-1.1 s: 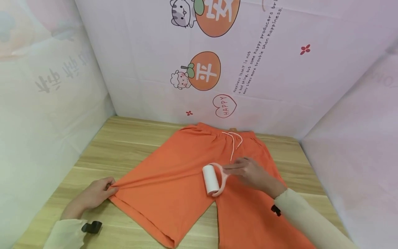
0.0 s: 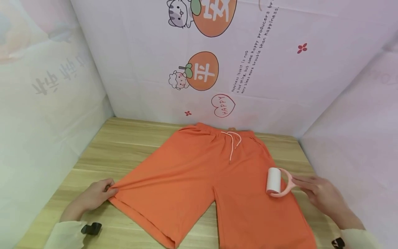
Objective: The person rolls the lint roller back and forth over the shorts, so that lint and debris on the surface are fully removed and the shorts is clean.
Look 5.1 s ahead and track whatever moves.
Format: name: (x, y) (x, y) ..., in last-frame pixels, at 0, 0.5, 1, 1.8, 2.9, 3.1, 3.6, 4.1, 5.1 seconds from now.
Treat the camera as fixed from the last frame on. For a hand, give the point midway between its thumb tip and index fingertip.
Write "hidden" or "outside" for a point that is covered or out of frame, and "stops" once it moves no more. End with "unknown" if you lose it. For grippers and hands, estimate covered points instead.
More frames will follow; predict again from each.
pink lint roller with white roll: (278, 181) (272, 181) (228, 185) (244, 191) (282, 190) (260, 190) (226, 198) (238, 205) (292, 199)
right hand: (298, 183) (292, 181) (250, 181) (266, 190) (302, 190) (278, 189) (247, 194) (259, 202) (313, 196)

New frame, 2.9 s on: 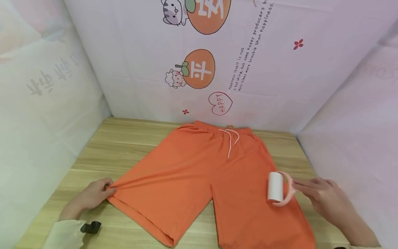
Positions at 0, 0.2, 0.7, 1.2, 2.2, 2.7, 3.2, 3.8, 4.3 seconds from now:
pink lint roller with white roll: (279, 187) (257, 188) (223, 196) (235, 202) (290, 196) (301, 165) (290, 140) (286, 143) (284, 143)
right hand: (299, 187) (275, 186) (244, 191) (256, 199) (310, 192) (327, 168) (309, 147) (300, 150) (295, 153)

